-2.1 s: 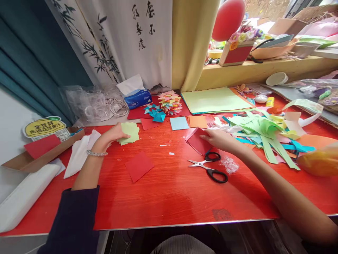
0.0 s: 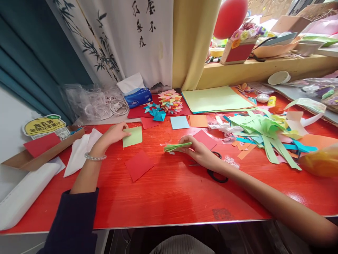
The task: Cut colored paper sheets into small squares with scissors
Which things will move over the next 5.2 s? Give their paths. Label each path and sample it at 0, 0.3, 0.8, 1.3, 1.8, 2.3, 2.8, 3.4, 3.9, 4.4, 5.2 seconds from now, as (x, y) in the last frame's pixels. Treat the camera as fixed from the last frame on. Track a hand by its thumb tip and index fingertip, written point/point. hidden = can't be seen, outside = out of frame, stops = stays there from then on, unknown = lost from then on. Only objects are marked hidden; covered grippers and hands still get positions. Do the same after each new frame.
stack of light green paper squares: (177, 147) (179, 144) (181, 142) (183, 141) (182, 141) (179, 142) (180, 143) (177, 141) (178, 143) (180, 137) (173, 151)
light green paper square: (133, 137) (170, 136) hidden hidden hidden hidden hidden hidden hidden hidden hidden
left hand: (132, 133)/(129, 130) (163, 135)/(166, 128) (177, 147)/(179, 130) (176, 146)/(186, 132) (175, 144)/(185, 136) (174, 145)/(176, 137) (175, 142)/(178, 141) (174, 143)/(175, 144) (174, 146)/(175, 147) (173, 140)/(172, 139) (147, 123)/(142, 117)
right hand: (182, 148)/(181, 146) (183, 145)/(184, 145) (186, 143)/(188, 131) (185, 145)/(185, 128) (187, 144)/(188, 123) (187, 144)/(183, 136) (189, 143)/(185, 136) (187, 142)/(180, 142) (186, 145)/(182, 149) (184, 142)/(185, 144) (181, 149)/(185, 154)

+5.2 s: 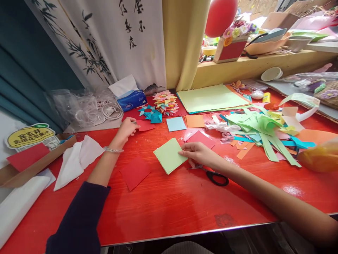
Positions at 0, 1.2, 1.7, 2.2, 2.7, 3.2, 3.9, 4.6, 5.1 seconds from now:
stack of light green paper squares: (171, 155) (168, 146) (168, 154) (169, 154) (170, 150) (171, 151) (157, 125) stops
red paper square: (145, 126) (138, 191) stops
teal folded origami pieces: (151, 114) (151, 114) (151, 114) (150, 111) (147, 111) (141, 112) stops
left hand: (142, 127)/(137, 121) (165, 150)/(161, 131) (161, 137)/(161, 135) (147, 112)/(150, 107) (149, 111)/(151, 104) (164, 150)/(174, 150) (154, 126)/(157, 123) (199, 152)/(190, 141) (201, 152)/(194, 142)
right hand: (178, 153)/(183, 158) (182, 147)/(181, 148) (181, 153)/(182, 157) (179, 155)/(182, 158) (182, 152)/(183, 155) (181, 152)/(179, 147) (197, 131)/(194, 122) (208, 122)/(208, 127) (200, 128)/(199, 119)

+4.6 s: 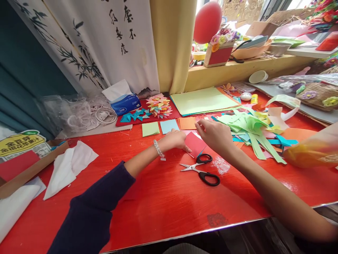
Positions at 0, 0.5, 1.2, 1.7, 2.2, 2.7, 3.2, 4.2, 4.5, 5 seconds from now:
stack of red and pink paper squares: (195, 144) (192, 145) (188, 141) (178, 139) (178, 142) (183, 150) (186, 151) (169, 152) (169, 150) (167, 149)
teal paper squares: hidden hidden hidden (168, 127) (175, 136) (181, 147) (183, 147) (155, 125) (134, 129) (130, 131)
left hand: (192, 153)/(183, 143) (194, 154)/(187, 143) (186, 138)/(183, 130) (173, 132)/(178, 129) (174, 128)/(178, 122) (178, 137)/(180, 130) (177, 139)/(179, 135) (153, 126)/(154, 122) (133, 130)/(135, 126) (128, 130)/(130, 125)
right hand: (198, 124)/(199, 129) (192, 130)/(191, 122) (188, 125)/(189, 120) (185, 133)/(179, 129) (185, 137)/(182, 136) (184, 142)/(184, 143) (184, 143)/(184, 143) (176, 146)/(170, 143) (177, 148)/(172, 143) (176, 148)/(174, 138)

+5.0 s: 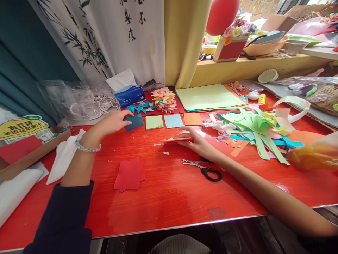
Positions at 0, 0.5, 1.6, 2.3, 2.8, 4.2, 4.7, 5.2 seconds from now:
stack of red and pink paper squares: (176, 140) (177, 135) (182, 131) (186, 127) (185, 128) hidden (210, 138) (209, 138)
peach paper squares: hidden hidden (170, 121) (171, 112) (176, 116) (188, 124) (191, 127) (191, 127)
left hand: (132, 121)/(134, 116) (129, 118)/(132, 110) (171, 128)/(169, 135) (175, 121)/(178, 119) (185, 126)/(183, 133) (206, 142)/(201, 131) (199, 140)/(201, 136) (199, 144)/(198, 136)
right hand: (181, 142)/(179, 132) (183, 137)/(182, 131) (186, 133)/(182, 129) (188, 131)/(186, 131) (189, 130)/(185, 129) unknown

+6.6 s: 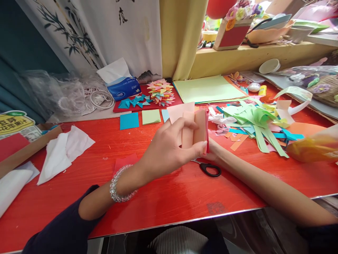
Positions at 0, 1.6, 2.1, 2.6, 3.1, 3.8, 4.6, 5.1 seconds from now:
stack of red and pink paper squares: (207, 131) hidden (192, 130) (182, 122) (178, 130) (197, 110) (196, 110) (191, 115)
peach paper squares: (188, 121) (188, 120) (182, 118) (158, 100) (162, 108) (180, 130) (128, 106) (104, 123)
left hand: (205, 144)/(197, 132) (205, 140)/(199, 129) (188, 131)/(182, 101) (159, 113)/(158, 102) (164, 117)/(161, 108) (175, 135)/(180, 128) (129, 114)/(127, 112) (105, 127)/(96, 126)

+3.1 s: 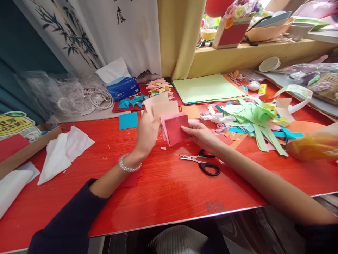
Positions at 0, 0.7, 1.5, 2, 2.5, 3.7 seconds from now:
stack of red and pink paper squares: (176, 129) (196, 109) (194, 110) (189, 114) (182, 123) (181, 121)
peach paper squares: (161, 107) (179, 130) (126, 106) (103, 123) hidden (107, 124)
left hand: (162, 117)/(160, 107) (174, 134)/(179, 128) (128, 114)/(125, 112) (104, 127)/(96, 126) unknown
right hand: (183, 126)/(178, 125) (198, 112)/(194, 111) (198, 113)/(198, 111) (193, 116)/(192, 114) (187, 121)/(182, 117) (188, 120)/(181, 116)

